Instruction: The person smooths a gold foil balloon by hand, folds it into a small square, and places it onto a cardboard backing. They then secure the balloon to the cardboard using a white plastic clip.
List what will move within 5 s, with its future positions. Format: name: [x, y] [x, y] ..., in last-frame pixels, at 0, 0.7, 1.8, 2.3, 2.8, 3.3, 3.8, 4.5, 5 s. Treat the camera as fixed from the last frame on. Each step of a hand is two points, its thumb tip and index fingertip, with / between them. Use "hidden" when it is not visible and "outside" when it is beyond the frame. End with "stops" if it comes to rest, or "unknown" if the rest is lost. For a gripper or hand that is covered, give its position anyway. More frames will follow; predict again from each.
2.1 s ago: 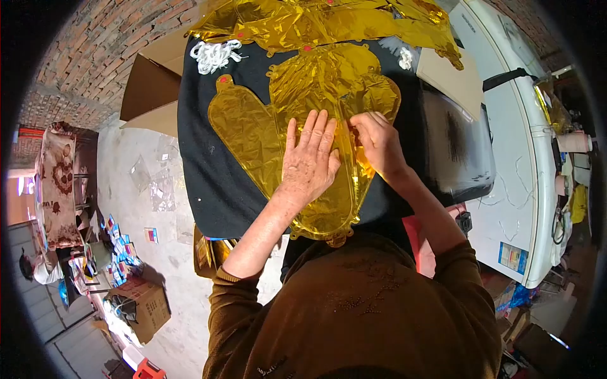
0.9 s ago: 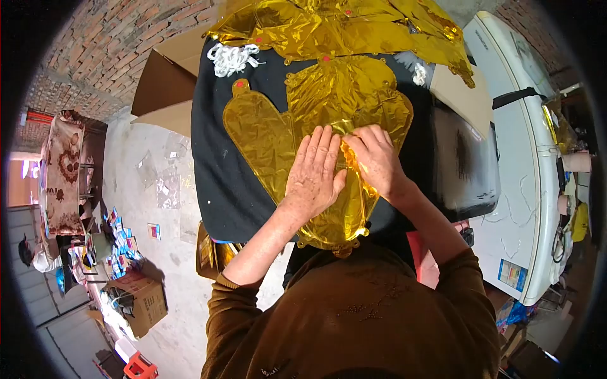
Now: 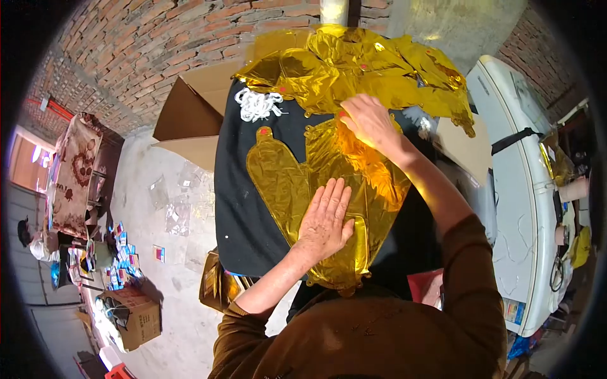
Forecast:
gold foil letter balloon with rounded arm: hidden [314, 59] [418, 51] [506, 58] [519, 142] [456, 103] [420, 127] [398, 160] [376, 202]
long gold foil balloon: hidden [289, 72] [339, 104] [276, 60] [272, 61] [266, 57] stops
left hand: [351, 222]/[348, 187] [353, 218]/[349, 188] [410, 36]/[408, 38] [274, 12]/[269, 4] [280, 21]/[247, 21] [427, 79]/[400, 61] [411, 109]/[405, 85] [308, 182]/[348, 179] [373, 176]/[368, 165]
right hand: [342, 122]/[345, 106] [331, 44]/[331, 44] [445, 34]/[431, 58] [526, 81]/[521, 75] [538, 129]/[532, 121] [484, 93]/[473, 85] [476, 87]/[462, 82] [468, 71]/[439, 56] [397, 91]/[363, 92]

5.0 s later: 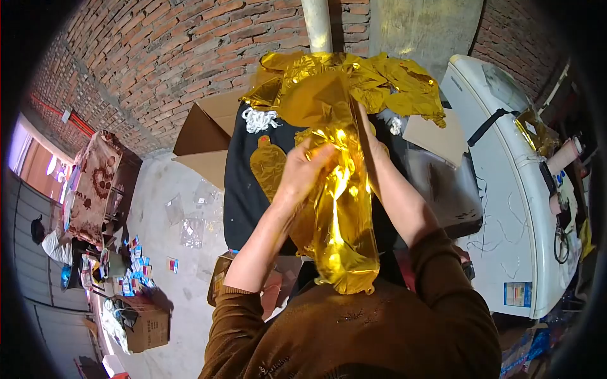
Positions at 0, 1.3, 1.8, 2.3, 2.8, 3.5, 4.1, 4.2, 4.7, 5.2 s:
gold foil letter balloon with rounded arm: [340, 171] [297, 135] [319, 166] [322, 168] [326, 177] [327, 183] stops
left hand: [330, 147]/[331, 144] [262, 168]/[266, 174] [289, 192]/[290, 202] [296, 194]/[297, 206] [299, 207]/[298, 220] [304, 217]/[302, 230] [309, 216]/[289, 203] [325, 213]/[303, 189] [353, 218]/[338, 187] [352, 217]/[340, 187]
right hand: [342, 88]/[320, 94] [334, 67]/[336, 70] [347, 101]/[350, 102] [350, 94]/[350, 95] [357, 113]/[363, 116] [363, 118]/[369, 123] [352, 120]/[356, 111] [339, 125]/[339, 117] [307, 164]/[298, 146] [327, 127]/[325, 110]

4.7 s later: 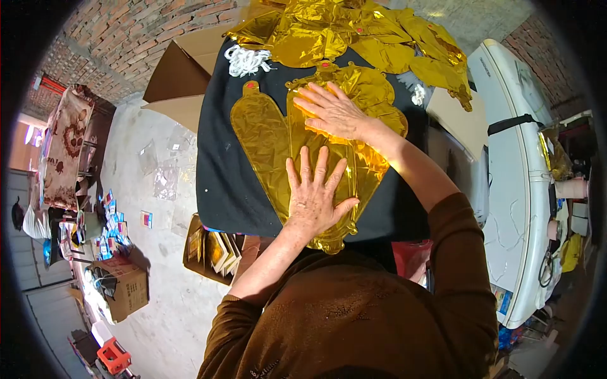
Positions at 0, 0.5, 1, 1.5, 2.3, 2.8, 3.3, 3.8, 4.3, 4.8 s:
gold foil letter balloon with rounded arm: [324, 147] [324, 147] [324, 147] [324, 147] [322, 152] [322, 154] [324, 160] stops
left hand: [357, 201]/[343, 160] [356, 200]/[346, 160] [356, 200]/[345, 161] [357, 200]/[335, 153] [302, 211]/[303, 196] [299, 216]/[305, 197] [297, 234]/[303, 218] [306, 251]/[310, 227] [322, 247]/[321, 229] [316, 243]/[323, 225]
right hand: [305, 122]/[296, 98] [335, 79]/[334, 57] [301, 145]/[286, 123] [315, 105]/[305, 80] [359, 227]/[359, 202] [356, 211]/[361, 182] [352, 244]/[350, 221] [350, 248]/[345, 226] [342, 252]/[342, 248] [341, 244]/[344, 243]

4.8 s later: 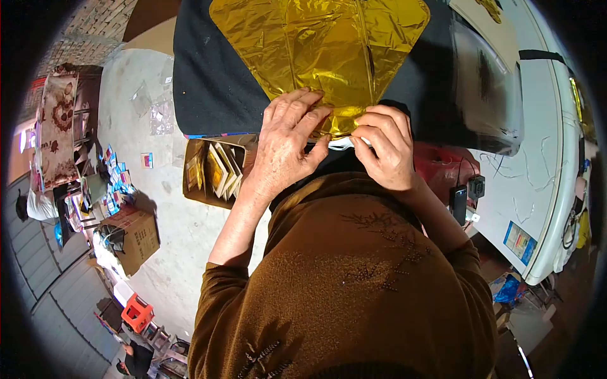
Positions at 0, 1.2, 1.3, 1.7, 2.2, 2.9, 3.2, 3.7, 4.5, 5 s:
left hand: [322, 135]/[330, 108] [312, 105]/[315, 98] [311, 106]/[316, 97] [313, 107]/[317, 97] [312, 106]/[316, 98] [312, 105]/[315, 98] [312, 105]/[314, 97] [311, 104]/[315, 95] [314, 127]/[322, 110] [318, 132]/[323, 111]
right hand: [355, 137]/[359, 132] [354, 128]/[357, 121] [351, 123]/[357, 116] [346, 118]/[358, 97] [355, 134]/[351, 123] [352, 133]/[343, 121] [345, 135]/[338, 113] [345, 126]/[338, 109] [339, 141]/[334, 124] [342, 138]/[337, 119]

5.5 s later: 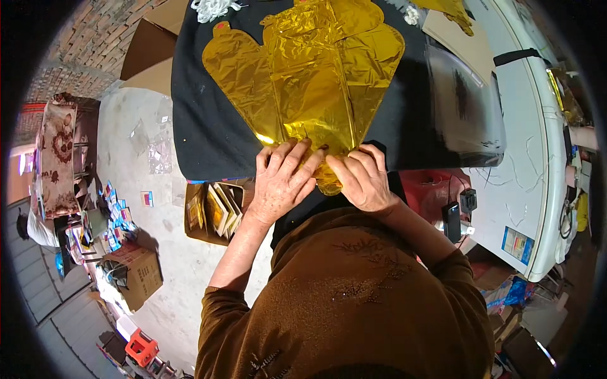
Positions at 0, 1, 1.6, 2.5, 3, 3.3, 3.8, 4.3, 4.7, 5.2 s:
left hand: [314, 177]/[319, 152] [344, 98]/[335, 65] [346, 99]/[330, 61] [325, 88]/[316, 58] [334, 92]/[333, 63] [340, 100]/[340, 68] [343, 105]/[336, 70] [345, 105]/[337, 73] [344, 105]/[338, 70] [344, 104]/[341, 69]
right hand: [337, 175]/[328, 158] [337, 177]/[331, 162] [361, 111]/[354, 92] [361, 108]/[353, 88] [357, 112]/[352, 92] [357, 111]/[351, 92] [345, 105]/[339, 79] [318, 63]/[308, 37] [279, 63]/[262, 41] [297, 13]/outside

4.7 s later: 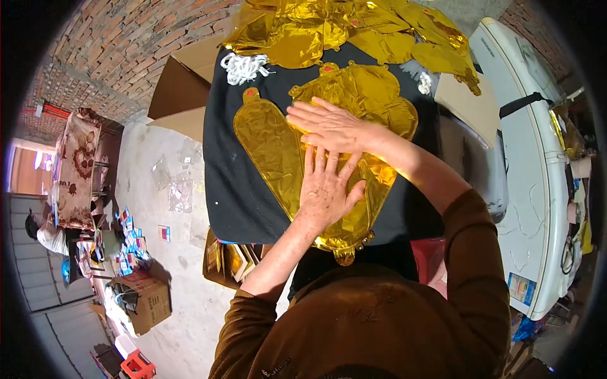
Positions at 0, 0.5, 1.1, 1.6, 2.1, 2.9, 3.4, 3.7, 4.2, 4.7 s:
V-shaped gold foil balloon: [324, 182] [324, 182] [324, 182] [323, 180] [312, 185] [311, 180] [312, 182] [311, 180] [311, 178] [324, 177]
right hand: [305, 139]/[289, 114] [321, 84]/[312, 62] [383, 112]/[381, 100] [396, 107]/[407, 100] [359, 79]/[360, 89] [330, 134]/[327, 114] [322, 160]/[321, 150] [374, 141]/[373, 131] [328, 162]/[318, 152] [407, 135]/[417, 133]

